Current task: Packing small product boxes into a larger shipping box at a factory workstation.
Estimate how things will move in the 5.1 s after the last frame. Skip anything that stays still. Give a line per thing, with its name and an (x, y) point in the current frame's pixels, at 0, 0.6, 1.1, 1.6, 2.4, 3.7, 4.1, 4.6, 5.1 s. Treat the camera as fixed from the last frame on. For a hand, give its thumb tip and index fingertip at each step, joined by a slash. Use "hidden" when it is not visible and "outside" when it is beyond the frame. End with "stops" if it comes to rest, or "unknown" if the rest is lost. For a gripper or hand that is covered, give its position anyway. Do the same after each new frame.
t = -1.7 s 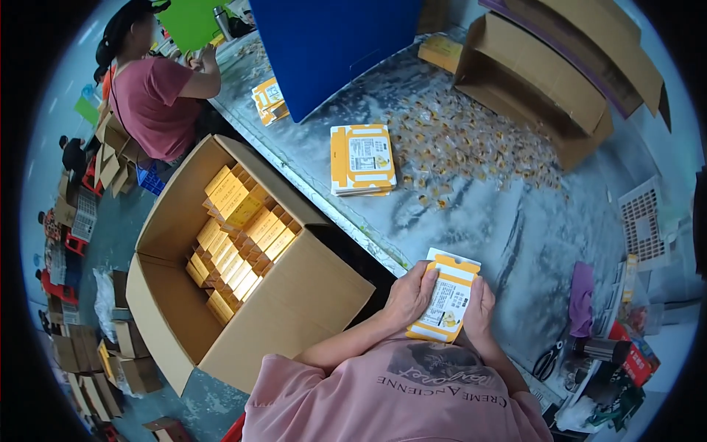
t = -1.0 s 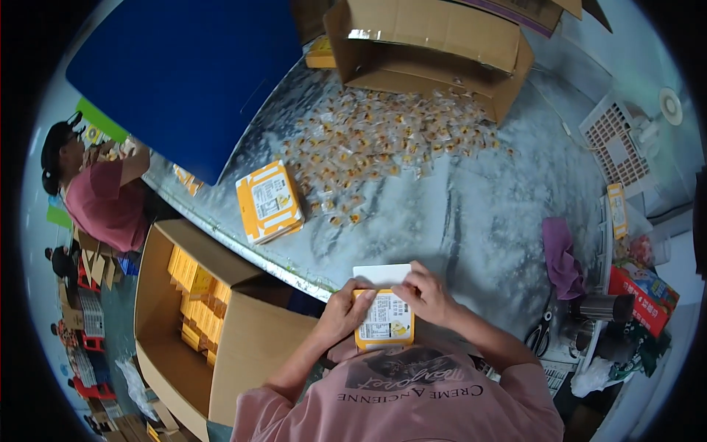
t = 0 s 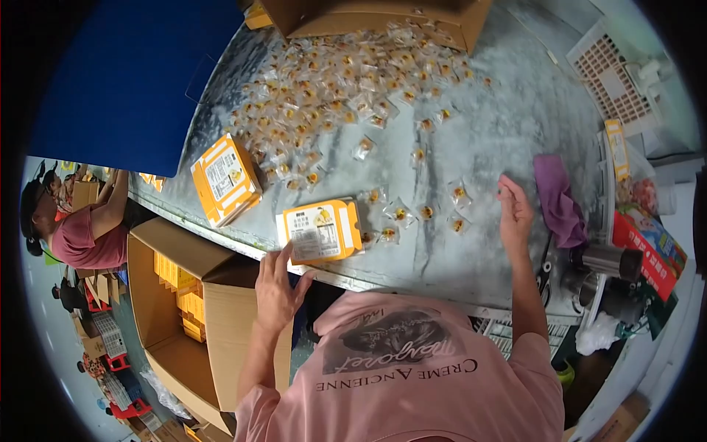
yellow and white product box: (319, 232) (312, 239) (308, 241) (307, 243) (358, 232) (373, 241) (372, 239) (375, 210) (396, 244)
bunch of clear-wrapped candies: (414, 212) (403, 221) (422, 231) (418, 227) (422, 244) hidden hidden hidden hidden
left hand: (313, 273)/(290, 242) (318, 269)/(299, 216) (319, 270)/(288, 223) (320, 270)/(289, 224) (354, 262)/(356, 205) (373, 271)/(372, 216) (372, 269)/(373, 214) (386, 241)/(342, 197) (374, 236)/(361, 211)
right hand: (501, 191)/(501, 178) (430, 226)/(428, 208) (374, 253)/(367, 235) (357, 196)/(357, 152) (429, 282)/(444, 220) (433, 213)/(430, 200) (413, 236)/(407, 226) (396, 245)/(420, 208) (426, 229)/(419, 212)

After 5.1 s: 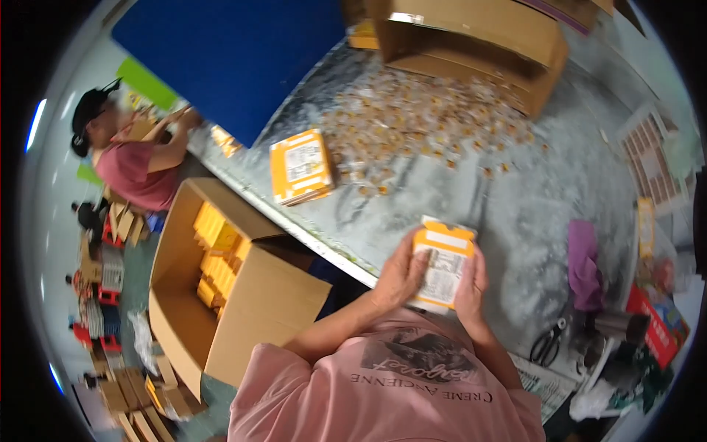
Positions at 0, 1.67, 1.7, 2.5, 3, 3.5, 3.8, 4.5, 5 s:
yellow and white product box: (442, 265) (384, 273) (383, 272) (226, 233) (230, 238) stops
yellow and white product box: (300, 164) (300, 164) (300, 164) (300, 164) (300, 164) (306, 162) (304, 157) (383, 230) (390, 293)
left hand: (426, 253)/(420, 230) (357, 285)/(360, 254) (350, 287)/(352, 255) (236, 243)/(224, 236) (228, 204)/(214, 194) (292, 175)/(289, 177) (281, 167)/(279, 169) (351, 233)/(347, 223) (359, 261)/(360, 261)
right hand: (470, 260)/(467, 244) (419, 233)/(398, 238) (415, 231)/(397, 243) (394, 245)/(392, 250) (336, 208)/(329, 187) (324, 216)/(314, 186) (319, 205)/(314, 175) (417, 222)/(420, 208) (423, 250)/(413, 252)

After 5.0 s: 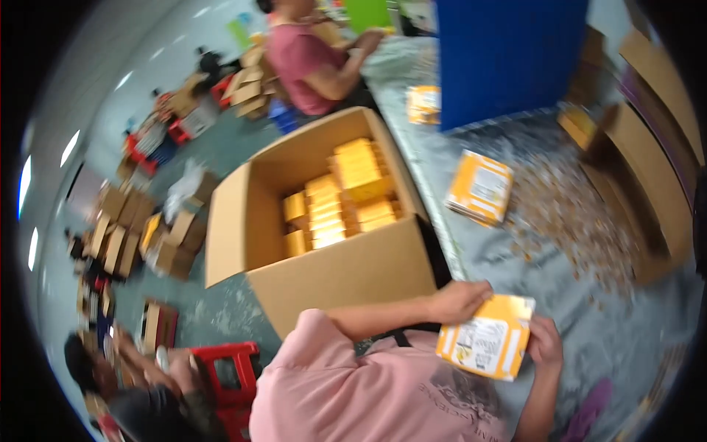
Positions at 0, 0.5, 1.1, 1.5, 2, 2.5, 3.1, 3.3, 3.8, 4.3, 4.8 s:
yellow and white product box: (486, 336) (469, 320) (467, 324) (462, 312) (467, 289) (462, 307) (480, 334) (482, 343) (501, 299) (506, 296) (476, 277)
left hand: (487, 296)/(485, 296) (465, 309)/(455, 294) (456, 335)/(447, 306) (449, 305)/(441, 295) (450, 281)/(444, 252) (457, 279)/(458, 279) (478, 297)/(479, 300) (484, 317)/(480, 316) (469, 310)/(463, 287) (487, 318)/(522, 278) (462, 308)/(476, 253)
right hand: (530, 321)/(522, 318) (489, 309)/(480, 300) (464, 309)/(459, 292) (474, 282)/(469, 272) (494, 291)/(505, 266) (494, 298)/(497, 288) (511, 318)/(508, 313) (511, 329)/(513, 322) (529, 323)/(537, 312) (525, 303)/(531, 300) (501, 256)/(505, 237)

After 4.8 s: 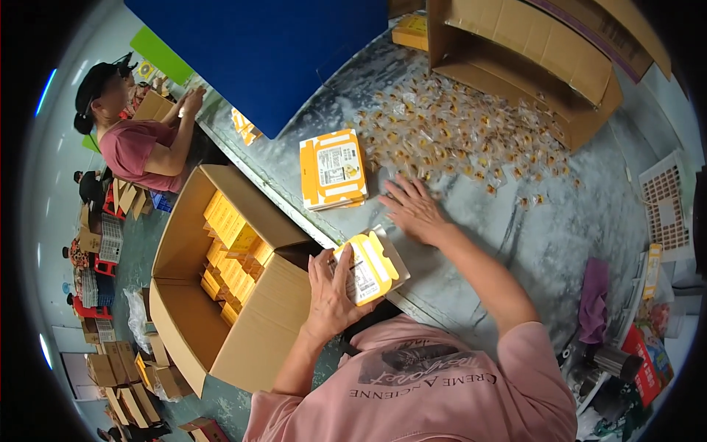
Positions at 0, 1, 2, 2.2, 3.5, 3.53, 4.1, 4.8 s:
yellow and white product box: (368, 266) (413, 265) (413, 266) (413, 266) (394, 252) (394, 252) (423, 264) (440, 260)
bunch of clear-wrapped candies: (407, 183) (482, 249) (482, 253) (484, 253) (492, 258) (492, 258) (481, 259) (475, 273)
left hand: (377, 300)/(351, 247) (408, 293)/(409, 244) (408, 294)/(410, 244) (408, 294)/(410, 245) (394, 285)/(391, 232) (394, 284)/(391, 232) (415, 291)/(422, 240) (426, 287)/(449, 239)
right hand: (394, 216)/(386, 196) (521, 247)/(513, 231) (488, 272)/(499, 251) (470, 265)/(485, 240) (428, 249)/(434, 225) (430, 252)/(436, 228) (492, 233)/(500, 210) (483, 296)/(507, 251)

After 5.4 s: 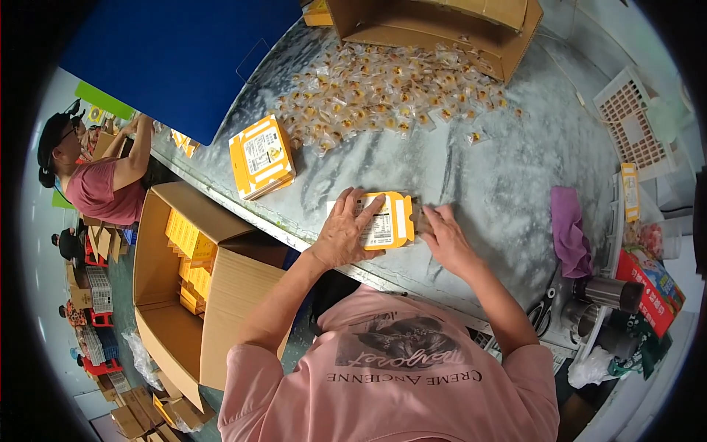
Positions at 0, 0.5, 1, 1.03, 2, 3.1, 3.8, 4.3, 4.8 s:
yellow and white product box: (380, 221) (382, 221) (379, 218) (375, 216) (395, 246) (386, 252) (361, 229) (352, 244) (157, 261)
left hand: (377, 252)/(382, 197) (377, 252)/(381, 197) (377, 250)/(375, 194) (377, 248)/(369, 192) (362, 221)/(368, 235) (379, 260)/(352, 235) (331, 213)/(314, 188) (301, 268)/(306, 235) (173, 273)/(159, 265)
right hand: (424, 239)/(428, 206) (411, 215)/(408, 202) (426, 188)/(412, 194) (433, 190)/(421, 192) (421, 220)/(414, 212) (393, 250)/(414, 221) (385, 209)/(377, 198) (362, 207)/(347, 214) (327, 209)/(321, 224)

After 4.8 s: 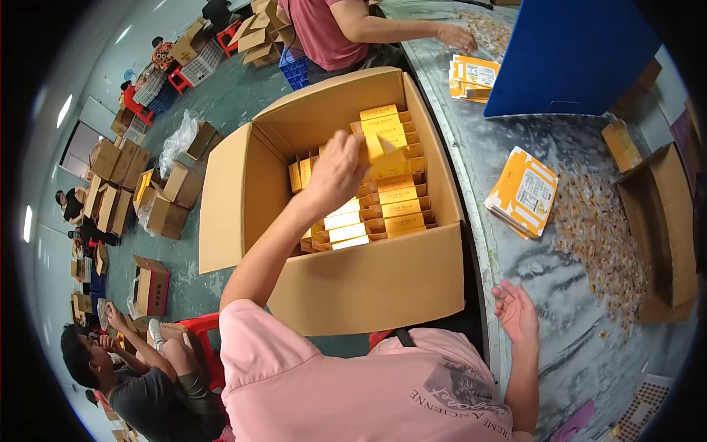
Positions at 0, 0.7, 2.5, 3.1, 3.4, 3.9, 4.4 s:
yellow and white product box: (383, 148) (400, 161) (396, 181) stops
yellow and white product box: (525, 191) (525, 191) (529, 204) (564, 259) (562, 269) (537, 261) (550, 296)
yellow and white product box: hidden hidden hidden hidden (557, 260) (554, 209) (532, 203)
left hand: (368, 168)/(365, 145) (390, 183)/(385, 153) (510, 174)/(504, 177) (563, 248)/(565, 258) (563, 261)/(561, 272) (529, 209)/(521, 209) (552, 287)/(544, 254)
right hand: (523, 283)/(504, 283) (523, 290)/(510, 289) (545, 237)/(550, 232) (571, 267)/(561, 254) (575, 276)/(559, 258) (554, 281)/(544, 282) (561, 310)/(558, 305)

